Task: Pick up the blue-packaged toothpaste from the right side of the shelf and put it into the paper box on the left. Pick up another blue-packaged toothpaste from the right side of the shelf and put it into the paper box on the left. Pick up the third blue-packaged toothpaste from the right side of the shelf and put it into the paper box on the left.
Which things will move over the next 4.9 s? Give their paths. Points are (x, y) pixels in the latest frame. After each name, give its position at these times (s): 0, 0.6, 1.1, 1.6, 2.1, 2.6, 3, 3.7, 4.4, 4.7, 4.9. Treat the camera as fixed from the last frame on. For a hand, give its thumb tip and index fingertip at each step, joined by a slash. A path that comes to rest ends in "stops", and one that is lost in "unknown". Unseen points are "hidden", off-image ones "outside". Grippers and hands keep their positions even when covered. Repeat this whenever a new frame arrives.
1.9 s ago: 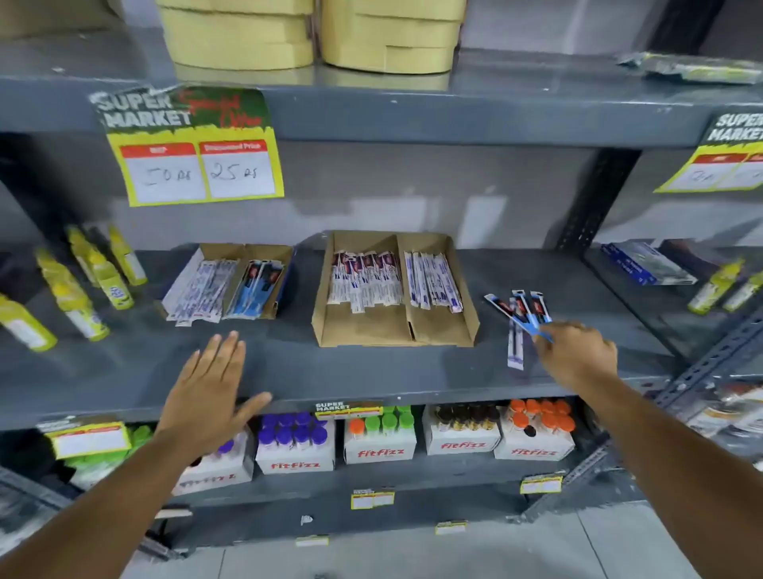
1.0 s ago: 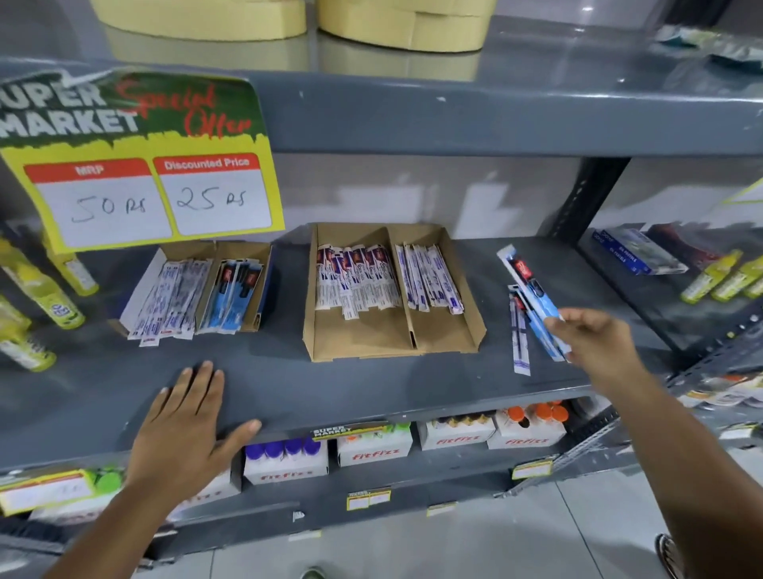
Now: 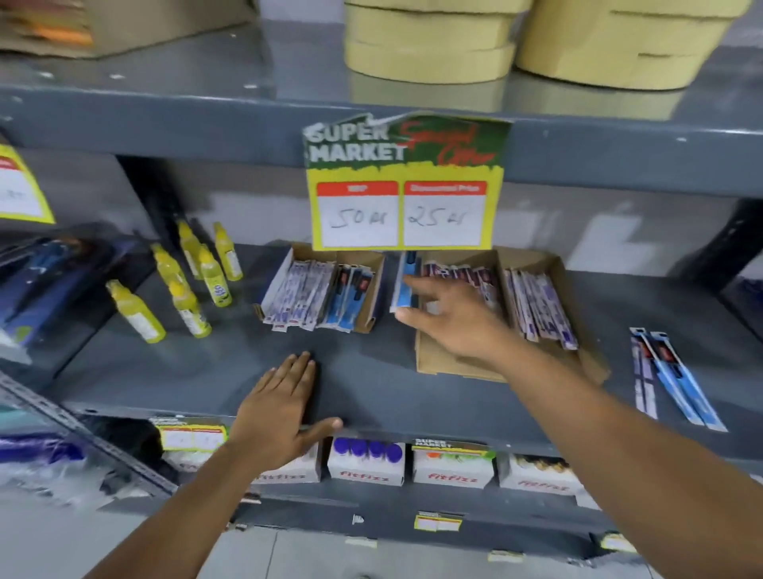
blue toothpaste pack: (405, 282) (363, 289) (369, 297) stops
blue toothpaste pack: (689, 380) (689, 380) (689, 380) (689, 374) (558, 354) (417, 272) (359, 286) (352, 298) stops
blue toothpaste pack: (669, 377) (669, 377) (669, 377) (669, 377) (669, 377) (669, 377) (669, 377) (662, 364) (553, 391) (467, 352) (406, 285)
left hand: (337, 416)/(310, 357) (307, 410)/(276, 362) (308, 411)/(275, 367) (307, 409)/(272, 363) (307, 407)/(273, 363) (307, 407)/(275, 360) (308, 408)/(277, 361) (307, 408)/(272, 370) (307, 407)/(274, 359) stops
right hand: (395, 311)/(399, 276) (353, 318)/(358, 312) (701, 386)/(711, 395) (710, 412)/(712, 418) (635, 377)/(611, 365) (451, 287)/(443, 280) (359, 308)/(363, 306) (670, 378)/(685, 386) (599, 422)/(607, 431) (519, 374)/(511, 382) (418, 300)/(409, 288)

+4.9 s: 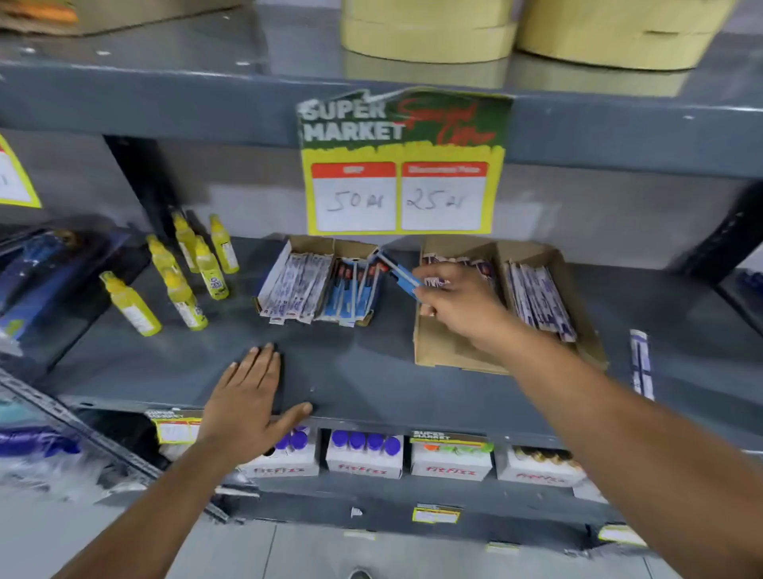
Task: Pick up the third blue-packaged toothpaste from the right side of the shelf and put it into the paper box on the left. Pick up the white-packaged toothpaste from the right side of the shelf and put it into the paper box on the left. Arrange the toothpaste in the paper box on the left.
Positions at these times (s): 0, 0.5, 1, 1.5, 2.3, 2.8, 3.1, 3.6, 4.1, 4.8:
blue toothpaste pack: (405, 277) (356, 289) (364, 289) stops
white toothpaste pack: (641, 365) (641, 365) (641, 365) (666, 368) (635, 358) (481, 283) (340, 273) (304, 290) (313, 288) (313, 288)
left hand: (306, 399)/(273, 353) (306, 401)/(275, 349) (305, 405)/(270, 371) (308, 402)/(264, 370) (305, 404)/(270, 359) (306, 398)/(273, 351) (310, 399)/(276, 352) (309, 402)/(276, 350) (305, 404)/(274, 359) (304, 403)/(273, 348)
right hand: (418, 292)/(408, 280) (348, 295)/(353, 288) (605, 335)/(618, 355) (641, 396)/(656, 408) (652, 378)/(623, 379) (508, 303)/(487, 300) (351, 273)/(338, 275) (310, 283)/(320, 293) (388, 349)/(400, 309) (462, 339)/(459, 328)

